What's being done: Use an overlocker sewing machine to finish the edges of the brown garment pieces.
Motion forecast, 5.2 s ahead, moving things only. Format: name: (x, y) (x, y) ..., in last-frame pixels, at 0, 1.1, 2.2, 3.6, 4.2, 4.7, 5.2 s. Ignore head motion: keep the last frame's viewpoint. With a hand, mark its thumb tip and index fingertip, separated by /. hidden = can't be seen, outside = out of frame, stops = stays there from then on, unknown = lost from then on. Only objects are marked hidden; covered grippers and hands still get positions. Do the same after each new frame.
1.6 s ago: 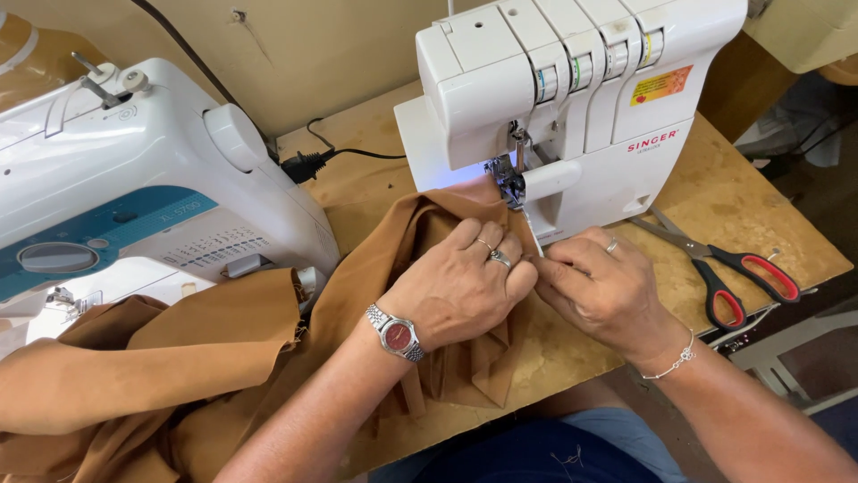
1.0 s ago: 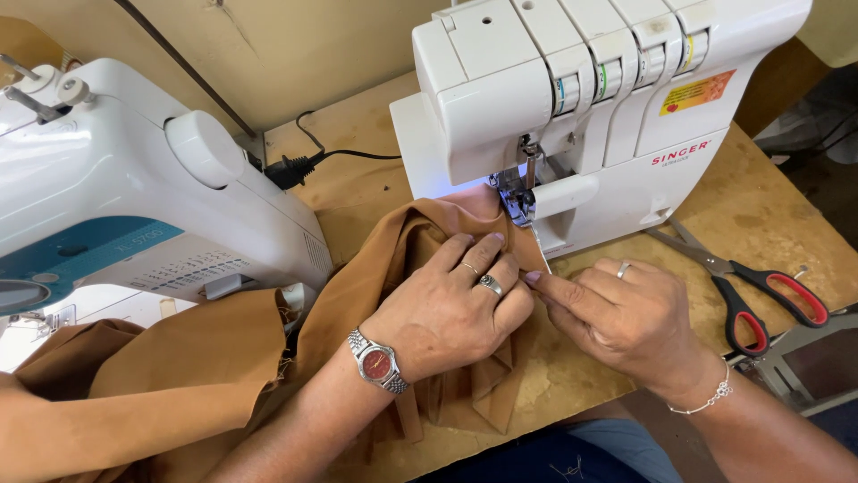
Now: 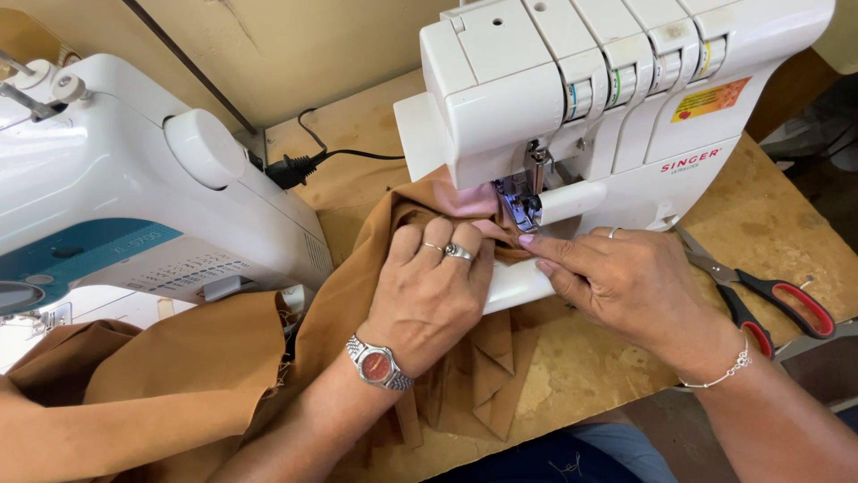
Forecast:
brown garment: (275, 362) (280, 368) (280, 361) (275, 362) (241, 369) (182, 406) (233, 410)
left hand: (474, 248)/(477, 247) (543, 292)/(530, 252) (537, 304)/(527, 237) (547, 313)/(498, 211) (394, 274)/(362, 214) (356, 221)/(345, 201) (486, 253)/(488, 243)
right hand: (547, 260)/(531, 244) (556, 278)/(548, 272) (556, 261)/(555, 266) (544, 244)/(535, 241) (523, 255)/(520, 236) (505, 257)/(511, 258) (538, 247)/(527, 252)

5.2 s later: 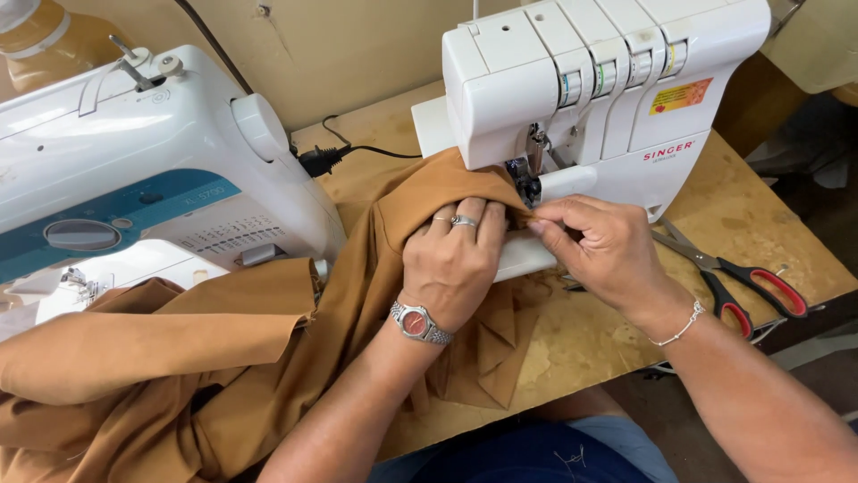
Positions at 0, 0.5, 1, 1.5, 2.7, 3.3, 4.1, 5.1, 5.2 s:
brown garment: (275, 342) (284, 328) (281, 329) (290, 332) (306, 316) (303, 314) (281, 330) stops
left hand: (493, 216)/(495, 209) (509, 199)/(520, 195) (510, 198)/(520, 193) (520, 279)/(514, 291) (524, 295)/(523, 234) (534, 284)/(521, 213) (434, 181)/(437, 187) (508, 198)/(509, 201) (510, 218)/(509, 222)
right hand: (537, 215)/(528, 220) (542, 207)/(542, 220) (541, 206)/(544, 217) (526, 253)/(530, 244) (549, 252)/(538, 245) (550, 227)/(538, 223) (537, 198)/(530, 211) (548, 207)/(545, 203) (544, 211)/(539, 208)

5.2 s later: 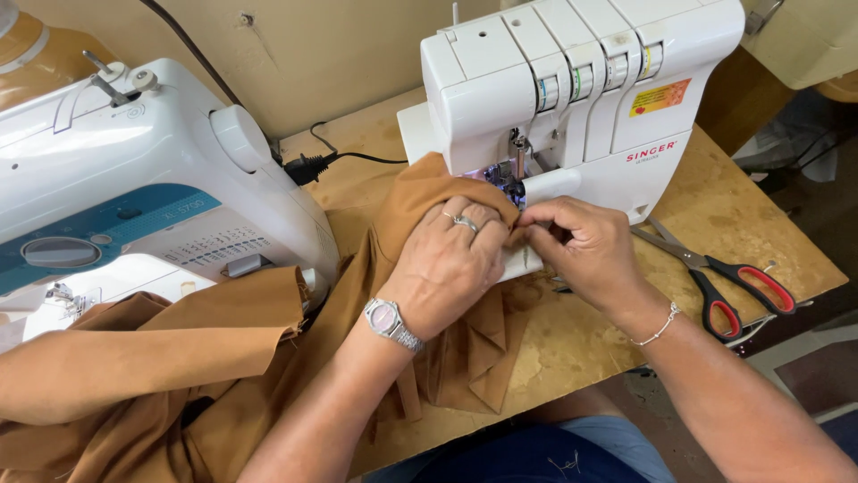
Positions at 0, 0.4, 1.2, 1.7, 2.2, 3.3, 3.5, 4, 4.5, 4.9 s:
brown garment: (268, 346) (233, 366) (252, 354) (276, 339) (290, 324) (292, 318) (288, 321) (267, 321) (251, 343) (193, 367)
blue thread snips: (562, 286) (562, 286) (562, 286) (562, 286) (562, 286) (562, 286) (562, 286) (562, 286) (571, 285) (603, 286)
left hand: (492, 226)/(492, 230) (499, 238)/(495, 248) (500, 220)/(489, 238) (506, 253)/(512, 261) (517, 270)/(514, 260) (501, 244)/(507, 229) (501, 245)/(502, 220) (513, 263)/(493, 206) (514, 253)/(473, 181) (515, 235)/(462, 195)
right hand: (527, 217)/(521, 214) (526, 255)/(520, 239) (535, 230)/(525, 227) (593, 240)/(574, 233) (535, 280)/(533, 257) (510, 285)/(526, 238) (503, 284)/(522, 228) (566, 280)/(577, 269) (615, 303)/(585, 272) (630, 299)/(607, 267)

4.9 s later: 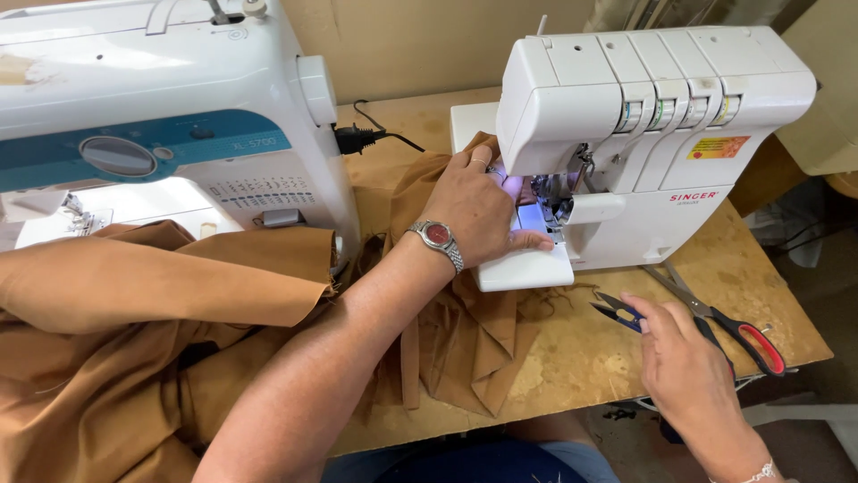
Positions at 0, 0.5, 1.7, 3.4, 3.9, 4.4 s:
brown garment: (208, 309) (157, 342) (146, 458) (118, 451) (161, 448) (258, 470)
blue thread snips: (622, 314) (553, 257) (592, 315) hidden (614, 320) (614, 320)
left hand: (555, 247)/(505, 199) (482, 210)/(467, 205) outside outside outside outside
right hand: (644, 331)/(626, 297) (572, 278)/(574, 250) (598, 328)/(590, 306) unknown

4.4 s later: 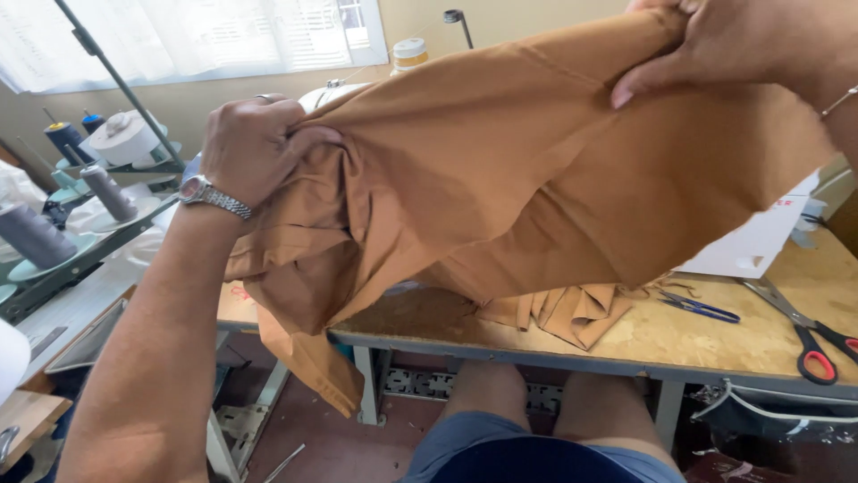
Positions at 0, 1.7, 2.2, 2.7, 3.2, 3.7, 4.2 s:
brown garment: (483, 195) (480, 307) (552, 436) (567, 423) (602, 301) (577, 280) (562, 304)
left hand: (338, 132)/(290, 145) (518, 413)/(517, 379) (509, 413)/(530, 364) (419, 339)/(424, 328) (574, 197)/(594, 195) (588, 166)/(575, 158) (600, 209)/(585, 213)
right hand: (616, 105)/(643, 71) (542, 209)/(545, 222) outside unknown

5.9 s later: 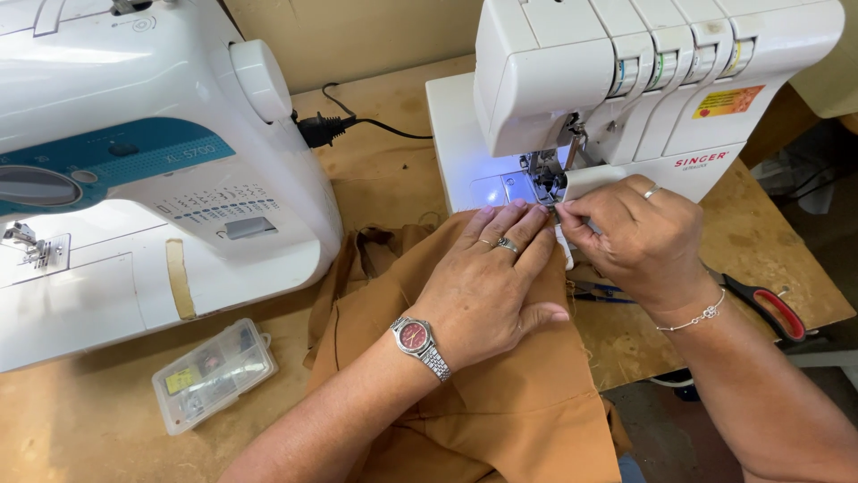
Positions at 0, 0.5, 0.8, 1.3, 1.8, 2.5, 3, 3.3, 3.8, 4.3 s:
brown garment: (469, 369) (478, 371) (477, 352) (478, 359) (474, 350) (482, 345) (481, 345) (479, 339) (472, 331) (460, 323)
left hand: (573, 316)/(551, 226) (579, 321)/(558, 222) (594, 375)/(550, 251) (588, 381)/(547, 242) (576, 355)/(537, 224) (391, 312)/(374, 342) (381, 243)/(349, 288) (377, 220)/(387, 232) (376, 200)/(380, 226) (369, 189)/(360, 225)
right hand: (561, 199)/(581, 212) (595, 297)/(584, 283) (578, 386)/(548, 375) (576, 379)/(549, 376) (567, 368)/(542, 345) (555, 345)/(543, 349) (551, 335)/(535, 329) (547, 340)/(524, 320) (549, 339)/(528, 324) (541, 338)/(519, 328)

